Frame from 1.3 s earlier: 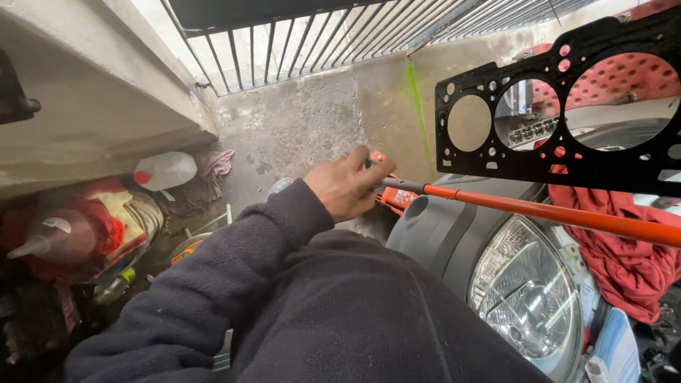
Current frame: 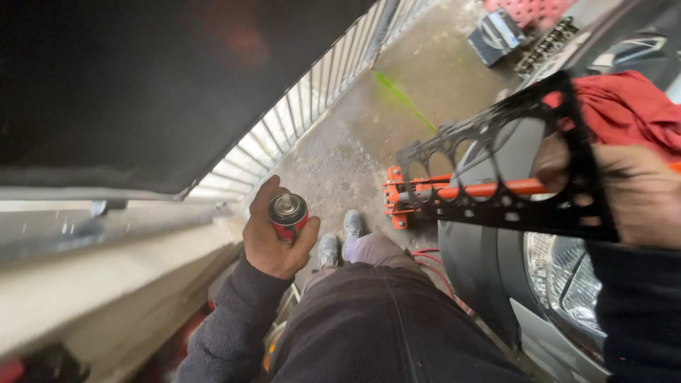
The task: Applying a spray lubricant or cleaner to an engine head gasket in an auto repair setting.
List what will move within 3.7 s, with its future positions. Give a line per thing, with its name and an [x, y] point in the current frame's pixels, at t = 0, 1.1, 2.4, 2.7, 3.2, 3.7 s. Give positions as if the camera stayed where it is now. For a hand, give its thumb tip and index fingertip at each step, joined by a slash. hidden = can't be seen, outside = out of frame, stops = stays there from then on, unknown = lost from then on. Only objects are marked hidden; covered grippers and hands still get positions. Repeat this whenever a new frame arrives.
black engine head gasket: [500, 170] [562, 252] hidden hidden hidden hidden
aerosol spray can: [287, 216] outside outside [327, 382] outside outside
left hand: [311, 222]/[271, 180] [552, 111]/[669, 63] [334, 356]/[333, 377] [314, 352]/[309, 370] [312, 357]/[311, 374] [372, 326]/[377, 331]
right hand: outside/[644, 137] [662, 332]/[530, 263] unknown

